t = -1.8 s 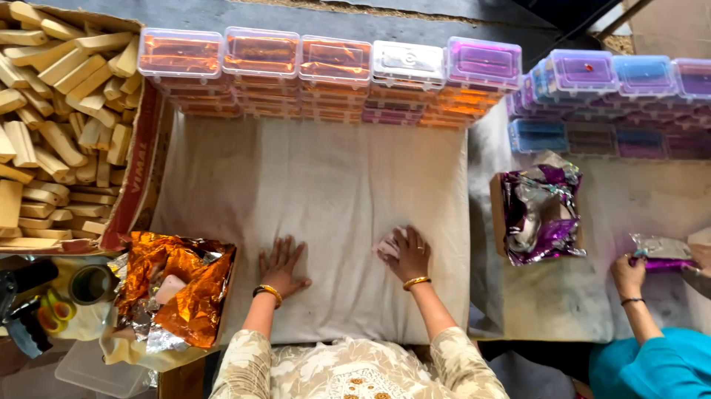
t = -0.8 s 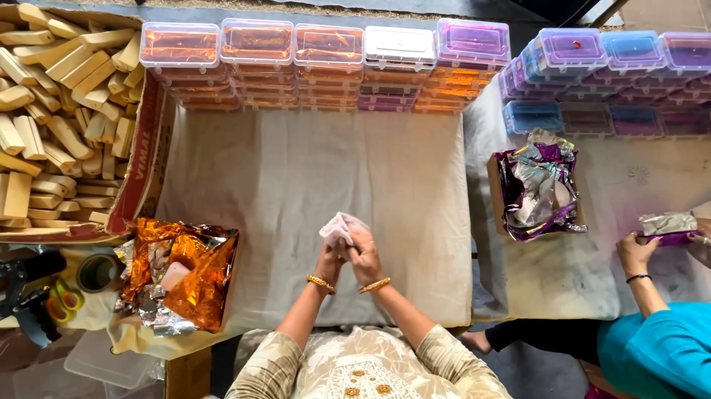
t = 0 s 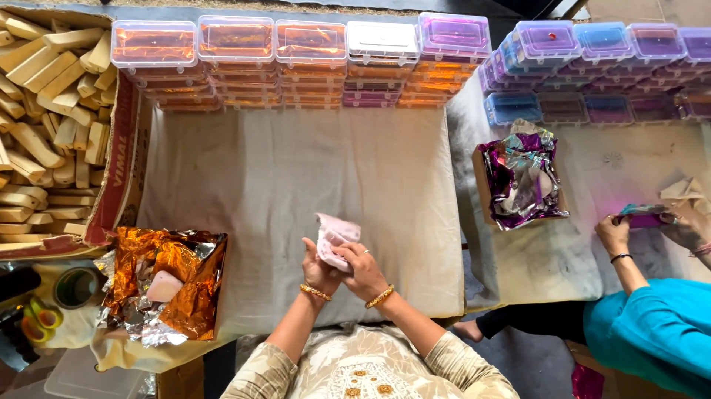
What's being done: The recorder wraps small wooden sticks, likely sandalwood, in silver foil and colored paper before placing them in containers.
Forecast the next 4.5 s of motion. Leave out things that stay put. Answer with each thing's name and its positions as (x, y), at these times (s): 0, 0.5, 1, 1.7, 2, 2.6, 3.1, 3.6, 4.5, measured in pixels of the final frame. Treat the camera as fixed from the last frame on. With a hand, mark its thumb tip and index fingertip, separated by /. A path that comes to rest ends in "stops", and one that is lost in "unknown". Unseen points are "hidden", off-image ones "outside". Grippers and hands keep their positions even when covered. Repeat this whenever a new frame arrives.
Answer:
pale pink cloth: (337, 241) (348, 241) (356, 248) (378, 212) (378, 217) (380, 214) (382, 214) (383, 214) (387, 217)
left hand: (302, 239)/(338, 235) (335, 251)/(346, 235) (350, 251)/(353, 241) (303, 237)/(307, 227) (246, 232)/(250, 232) (86, 301)/(70, 300) (160, 268)/(154, 276) (73, 218)/(71, 229) (113, 235)/(108, 220)
right hand: (336, 275)/(334, 250) (363, 242)/(359, 232) (358, 255)/(355, 241) (372, 257)/(370, 226) (370, 251)/(374, 223) (375, 251)/(375, 225) (375, 247)/(377, 222) (376, 246)/(376, 221) (378, 246)/(380, 227)

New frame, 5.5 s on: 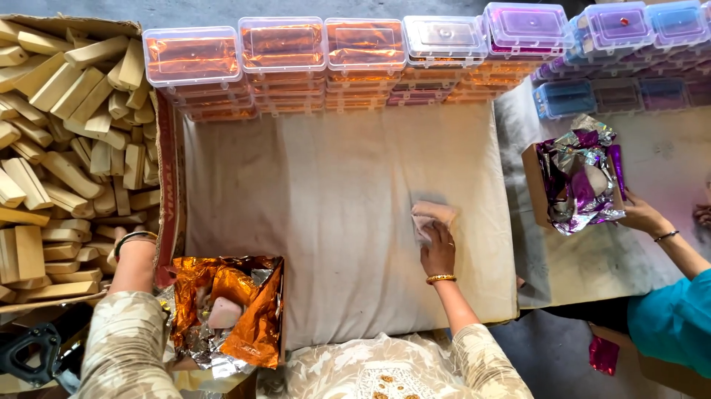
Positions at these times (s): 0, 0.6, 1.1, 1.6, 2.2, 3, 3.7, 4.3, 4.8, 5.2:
pale pink cloth: (432, 218) (431, 221) (433, 219) (432, 219) (433, 217) (428, 213) (365, 232) (377, 230) (381, 239) (378, 233)
grooved wooden stick: hidden hidden hidden (104, 217) (359, 217) (369, 228) hidden hidden hidden hidden
flat wooden stick: hidden hidden hidden hidden (331, 206) (352, 212) (346, 207) stops
left hand: (150, 253)/(150, 247) (107, 224)/(113, 219) (133, 260)/(127, 245) (101, 237)/(88, 220) (348, 223)/(336, 212) (360, 239)/(357, 221) (359, 244)/(349, 234) (366, 252)/(354, 227) (385, 262)/(375, 246) (382, 267)/(374, 245)
right hand: (424, 246)/(426, 227) (424, 247)/(425, 229) (426, 246)/(427, 229) (428, 244)/(427, 229) (422, 241)/(427, 219) (424, 230)/(426, 216) (371, 247)/(357, 237) (383, 241)/(371, 231) (383, 254)/(380, 236) (383, 248)/(377, 234)

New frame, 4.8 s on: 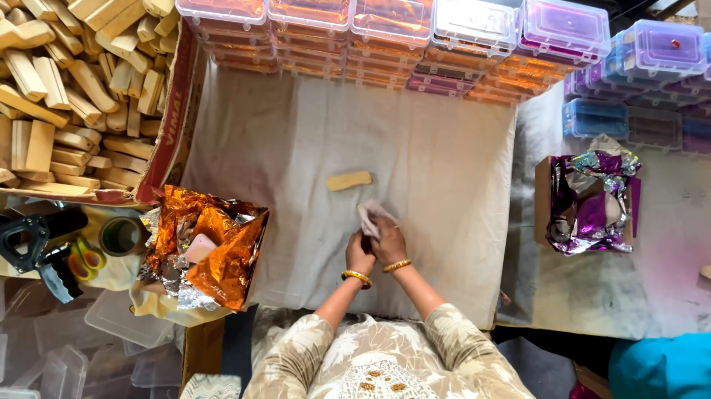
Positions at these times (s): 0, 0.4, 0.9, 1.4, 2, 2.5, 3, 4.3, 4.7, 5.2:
pale pink cloth: (373, 217) (372, 211) (385, 225) (378, 213) (388, 205) (378, 210) (406, 202) (377, 221) (370, 225) (378, 222)
grooved wooden stick: hidden hidden hidden (355, 226) (368, 223) (363, 226) (378, 216) hidden hidden hidden
left hand: (373, 242)/(366, 224) (369, 247)/(367, 223) (357, 220)/(366, 214) (358, 232)/(354, 223) (361, 234)/(355, 226) (360, 234)/(354, 224) (363, 234)/(368, 227) (365, 237)/(362, 228) (361, 233)/(357, 212) (362, 234)/(358, 212)
right hand: (372, 233)/(372, 214) (373, 227)/(370, 211) (386, 239)/(385, 226) (373, 224)/(368, 206) (385, 217)/(381, 200) (379, 225)/(371, 209) (415, 215)/(411, 197) (390, 228)/(382, 215) (375, 237)/(362, 222) (387, 234)/(374, 221)

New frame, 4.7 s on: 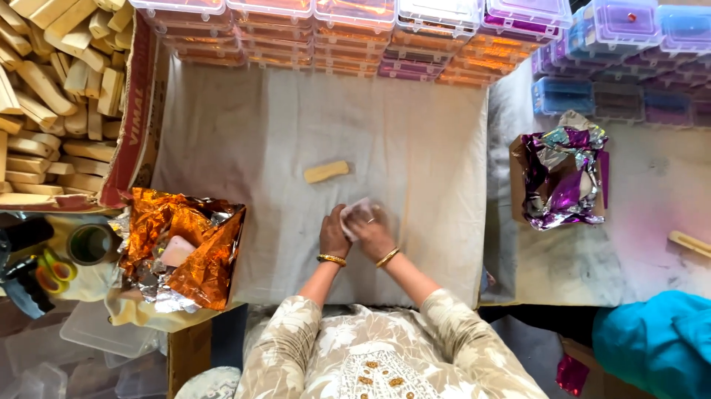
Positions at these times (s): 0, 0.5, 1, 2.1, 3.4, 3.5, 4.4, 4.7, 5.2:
pale pink cloth: (357, 217) (365, 214) (402, 195) (353, 203) (397, 202) (362, 218) (394, 207) (405, 205) (362, 211)
grooved wooden stick: hidden hidden (357, 203) hidden (368, 215) (368, 215) (370, 218) (372, 216) (366, 215)
left hand: (349, 226)/(343, 205) (349, 228)/(344, 206) (341, 214)/(347, 205) (348, 222)/(340, 213) (356, 227)/(355, 216) (354, 224)/(349, 209) (352, 230)/(354, 220) (361, 225)/(354, 217) (352, 220)/(347, 212)
right hand: (363, 230)/(348, 216) (375, 225)/(361, 213) (416, 211)/(409, 193) (361, 218)/(349, 202) (402, 217)/(396, 199) (373, 222)/(365, 212) (408, 219)/(404, 200) (412, 215)/(414, 200) (371, 221)/(361, 206)

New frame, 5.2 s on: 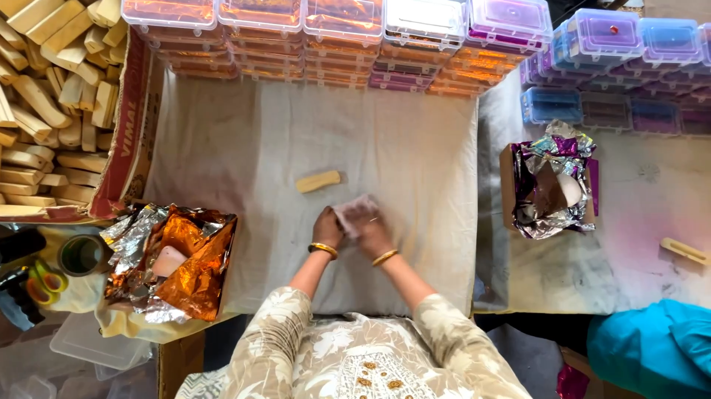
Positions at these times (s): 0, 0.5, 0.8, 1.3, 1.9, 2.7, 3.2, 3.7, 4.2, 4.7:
pale pink cloth: (354, 214) (347, 214) (373, 205) (389, 207) (354, 217) (355, 215) (353, 219) (398, 214) (370, 205) (359, 216)
left hand: (345, 223)/(340, 215) (337, 222)/(336, 215) (342, 222)/(337, 216) (336, 231)/(342, 218) (339, 229)/(334, 206) (340, 227)/(340, 220) (342, 227)/(340, 220) (351, 241)/(354, 235) (345, 227)/(348, 221) (346, 227)/(343, 220)
right hand: (364, 223)/(354, 209) (355, 227)/(341, 212) (388, 219)/(379, 200) (403, 221)/(396, 202) (376, 230)/(361, 214) (360, 226)/(351, 211) (366, 232)/(352, 216) (408, 229)/(407, 211) (384, 215)/(378, 197) (373, 226)/(364, 211)

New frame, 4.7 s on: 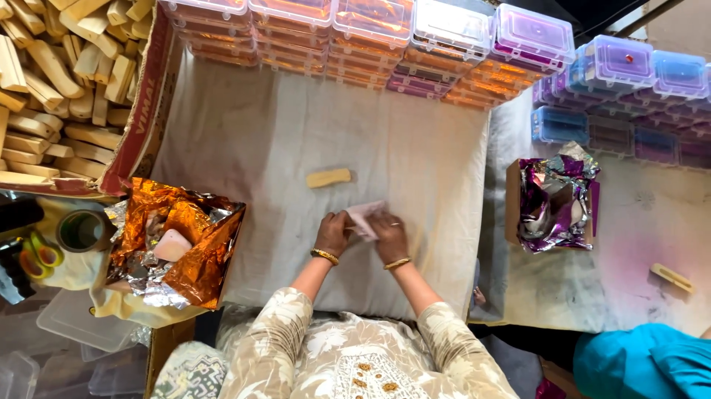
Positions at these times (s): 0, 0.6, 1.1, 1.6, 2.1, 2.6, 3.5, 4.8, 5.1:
pale pink cloth: (364, 218) (405, 205) (364, 208) (362, 211) (367, 217) (356, 224) (372, 215) (372, 237) (371, 203)
grooved wooden stick: (363, 214) (364, 205) (369, 206) (374, 207) (376, 212) (378, 217) hidden hidden (362, 218)
left hand: (350, 229)/(348, 221) (348, 226)/(354, 213) (341, 216)/(346, 195) (346, 218)/(350, 198) (332, 211)/(346, 218) (349, 229)/(352, 219) (358, 221)/(358, 202) (363, 225)/(367, 213) (360, 228)/(356, 214)
right hand: (377, 230)/(369, 214) (411, 215)/(411, 204) (369, 222)/(359, 204) (365, 227)/(356, 210) (380, 231)/(378, 222) (365, 255)/(358, 235) (380, 220)/(373, 209) (372, 245)/(378, 231) (374, 215)/(379, 199)

